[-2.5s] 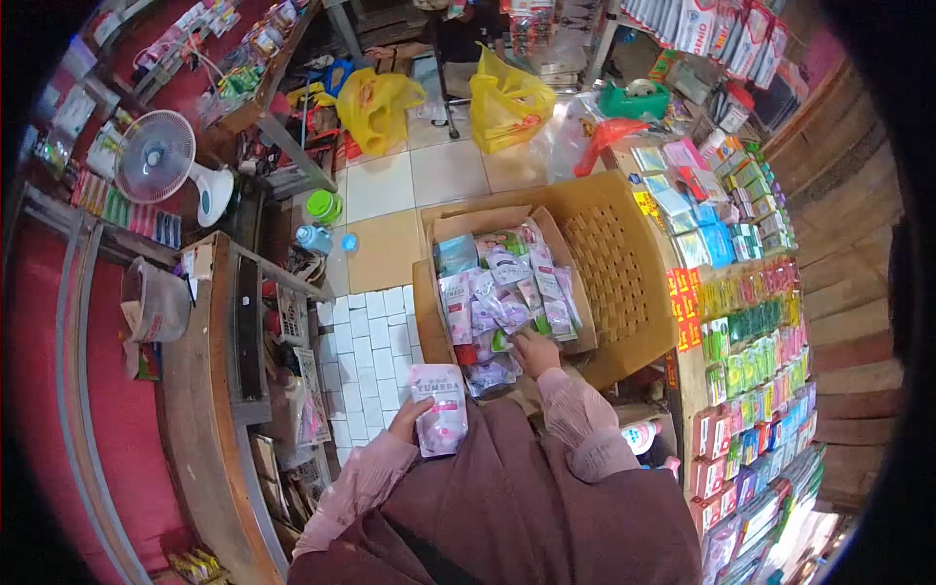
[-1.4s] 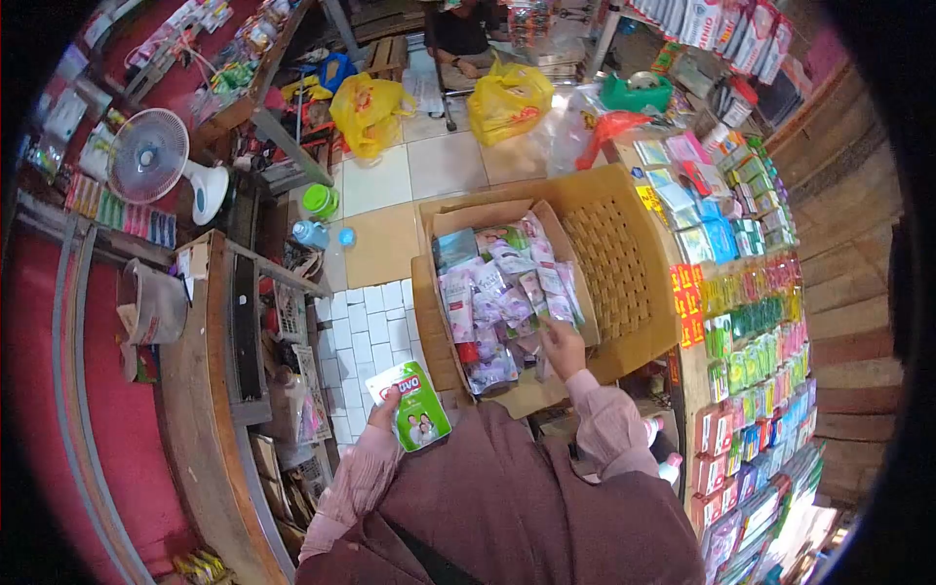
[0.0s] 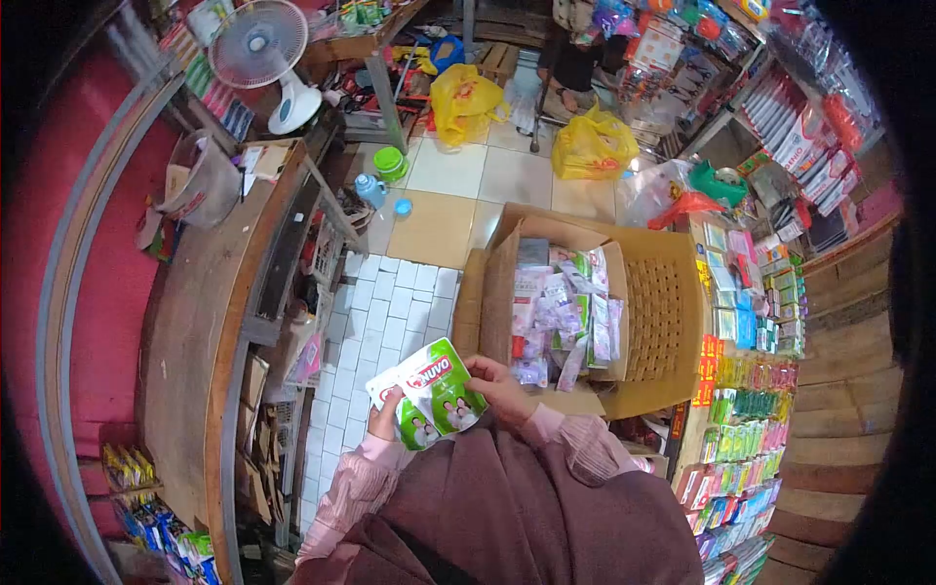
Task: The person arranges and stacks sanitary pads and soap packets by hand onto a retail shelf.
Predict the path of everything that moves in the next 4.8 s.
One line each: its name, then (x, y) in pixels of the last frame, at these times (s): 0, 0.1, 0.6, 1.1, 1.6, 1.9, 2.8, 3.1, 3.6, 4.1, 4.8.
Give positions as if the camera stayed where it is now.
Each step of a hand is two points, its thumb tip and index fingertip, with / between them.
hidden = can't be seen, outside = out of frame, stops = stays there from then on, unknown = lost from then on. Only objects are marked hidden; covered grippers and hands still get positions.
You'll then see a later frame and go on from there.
green Nuvo soap pouch: (402, 411) (390, 421) (278, 520) (258, 571) (222, 550) (200, 553) (190, 542) (189, 545) (183, 548) outside outside
green Nuvo soap pouch: (445, 386) (426, 398) (286, 507) (212, 524) (177, 495) (173, 496) (191, 508) (189, 511) (177, 501) (169, 511) (193, 533)
left hand: (402, 390)/(406, 380) (386, 405)/(389, 391) (252, 521)/(260, 509) outside/(239, 573) (200, 561)/(203, 550) (180, 564)/(182, 552) (162, 543)/(170, 531) (162, 546)/(169, 535) (159, 552)/(162, 540) outside outside
right hand: (465, 382)/(457, 371) (441, 393)/(435, 385) (266, 512)/(269, 508) (195, 529)/(196, 528) (161, 497)/(163, 497) (157, 498)/(159, 497) (177, 513)/(178, 509) (175, 516)/(176, 511) (163, 504)/(164, 500) (156, 515)/(159, 514) (185, 532)/(175, 525)

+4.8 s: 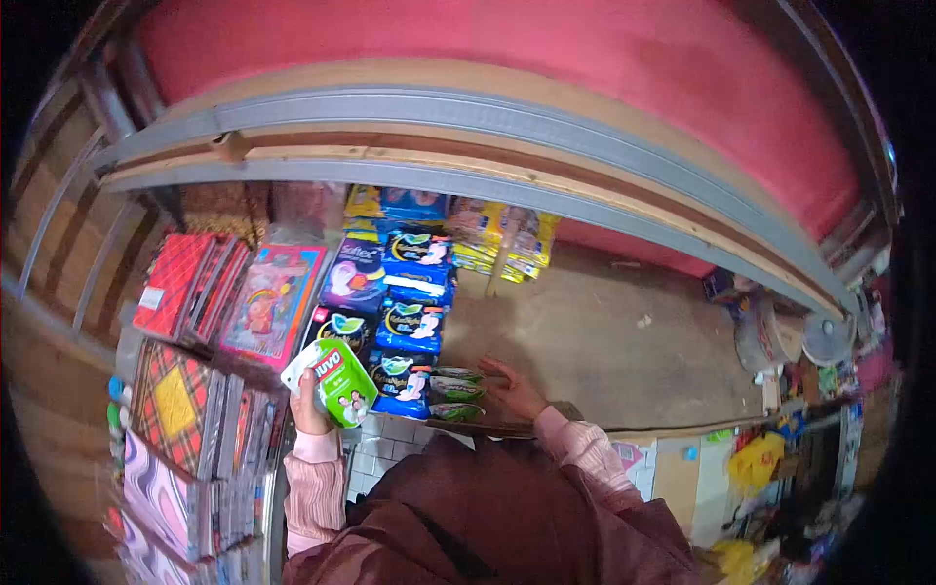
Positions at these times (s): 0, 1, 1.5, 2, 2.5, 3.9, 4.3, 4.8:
green Nuvo soap pouch: (333, 380) (459, 352) stops
left hand: (305, 369)/(320, 350) (455, 344)/(465, 338) (452, 345)/(469, 325) (613, 564)/(624, 563) outside outside stops
right hand: (486, 388)/(483, 358) (557, 448)/(563, 433) (568, 469)/(572, 455) outside outside outside outside outside

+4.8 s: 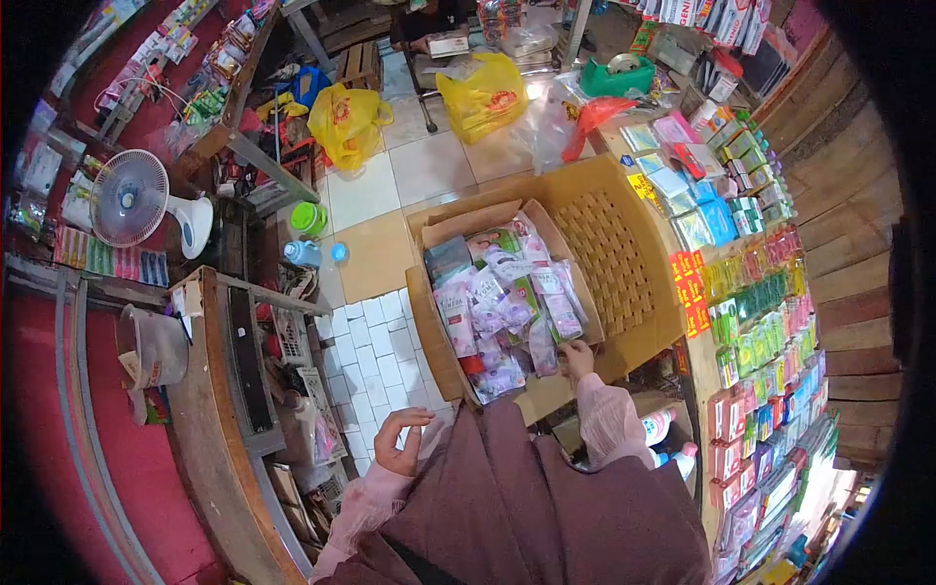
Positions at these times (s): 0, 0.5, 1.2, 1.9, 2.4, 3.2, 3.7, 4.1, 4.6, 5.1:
green Nuvo soap pouch: (532, 304) (543, 341) (438, 381) (402, 395) (404, 396) (383, 431) (324, 539) outside outside outside
green Nuvo soap pouch: hidden hidden hidden (529, 293) (552, 300) (435, 383) (328, 497) outside outside outside
left hand: (416, 425)/(424, 424) (434, 421)/(443, 419) (429, 395)/(427, 381) (395, 407)/(393, 395) (397, 407)/(396, 394) (385, 432)/(388, 421) (324, 528)/(334, 506) outside outside outside
right hand: (562, 345)/(562, 344) (553, 339)/(559, 335) (468, 417)/(471, 381) (532, 304)/(539, 299) (558, 306)/(563, 308) (461, 363)/(463, 359) (339, 471)/(339, 470) (305, 584)/(304, 584) outside outside

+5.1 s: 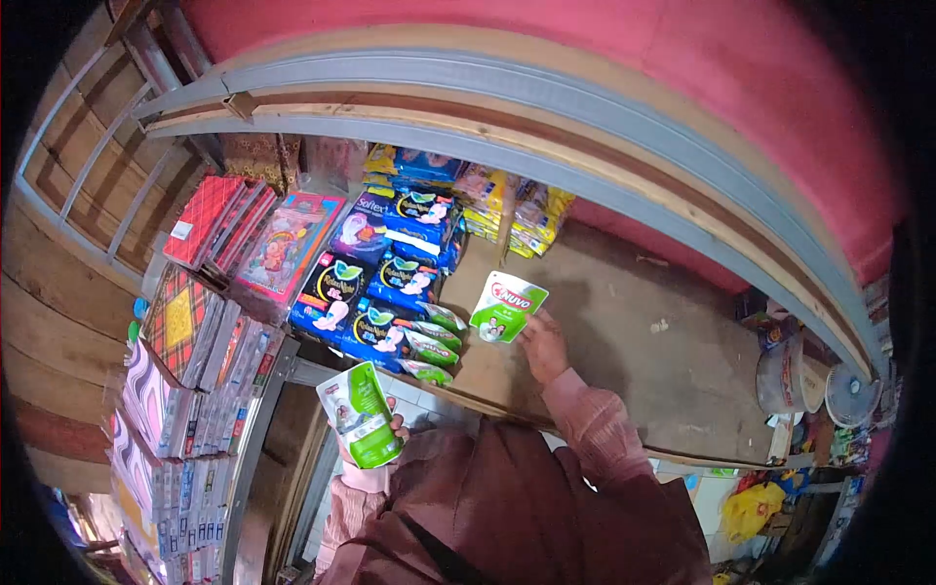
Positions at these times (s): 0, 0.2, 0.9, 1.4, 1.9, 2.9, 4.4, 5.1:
green Nuvo soap pouch: (360, 415) (330, 366) (347, 272) (472, 278) (464, 239) (445, 261) hidden hidden
green Nuvo soap pouch: (506, 309) (472, 292) (442, 281) (442, 281) (442, 281) (442, 281) hidden hidden
left hand: (326, 415)/(372, 392) (303, 366)/(349, 351) (337, 284)/(378, 270) (425, 302)/(439, 269) (342, 310)/(347, 292) (372, 317)/(383, 316) outside outside
right hand: (527, 315)/(521, 302) (492, 301)/(487, 292) (486, 308)/(501, 281) (487, 316)/(492, 304) (477, 264)/(480, 254) (517, 327)/(530, 305) outside outside

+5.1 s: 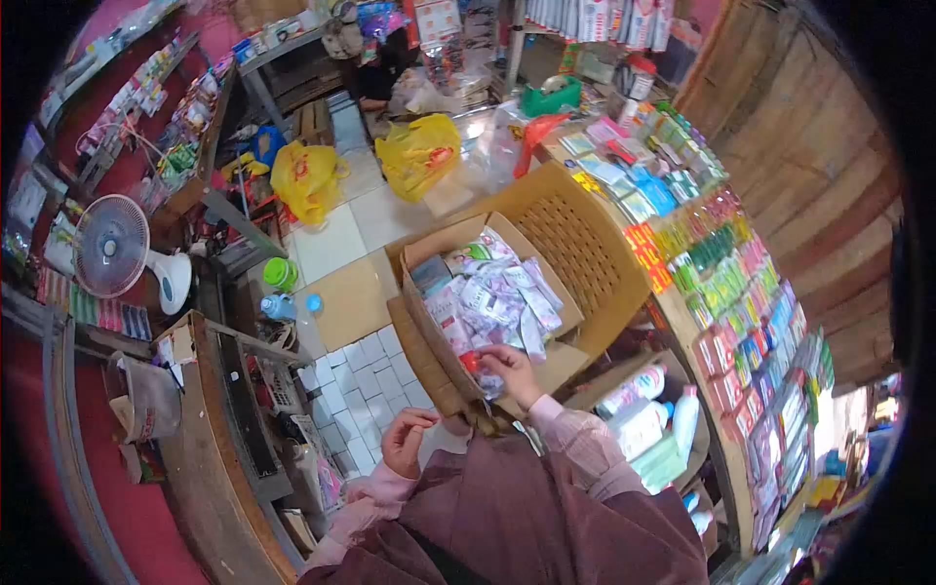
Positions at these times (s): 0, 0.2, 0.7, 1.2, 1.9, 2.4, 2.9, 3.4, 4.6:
green Mama dish soap pouch: hidden hidden (465, 261) (465, 261) (465, 261) (465, 261) (465, 261) (474, 249) (486, 256)
left hand: (419, 426)/(428, 426) (445, 406)/(453, 406) (458, 364)/(464, 367) (480, 351)/(487, 353) (437, 371)/(445, 370) (422, 388)/(429, 388) (417, 403)/(425, 403) (425, 401)/(433, 398) (446, 373)/(453, 372)
right hand: (486, 360)/(481, 352) (506, 304)/(505, 291) (500, 279)/(495, 268) (517, 332)/(521, 330) (489, 276)/(495, 268) (470, 266)/(489, 265) (477, 260)/(473, 256) (485, 257)/(486, 255) (500, 266)/(499, 264)

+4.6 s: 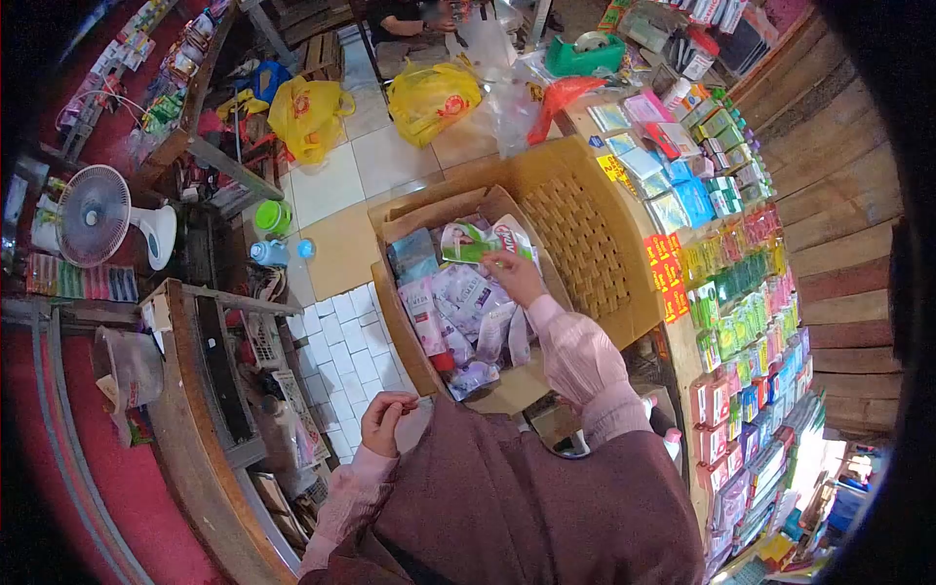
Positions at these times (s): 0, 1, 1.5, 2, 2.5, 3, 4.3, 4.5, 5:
pink Yumeda pouch: (490, 272) (387, 396) (381, 415) (372, 474) outside outside outside outside outside
purple Yumeda pouch: (494, 331) (494, 331) (490, 336) (442, 418) outside outside outside outside outside
left hand: (398, 403)/(406, 401) (390, 399)/(394, 390) (383, 417)/(387, 409) (368, 480)/(376, 454) outside outside outside outside outside
right hand: (488, 265)/(487, 260) (420, 415)/(405, 388) (488, 325)/(485, 315) (460, 419)/(458, 406) outside outside outside outside outside

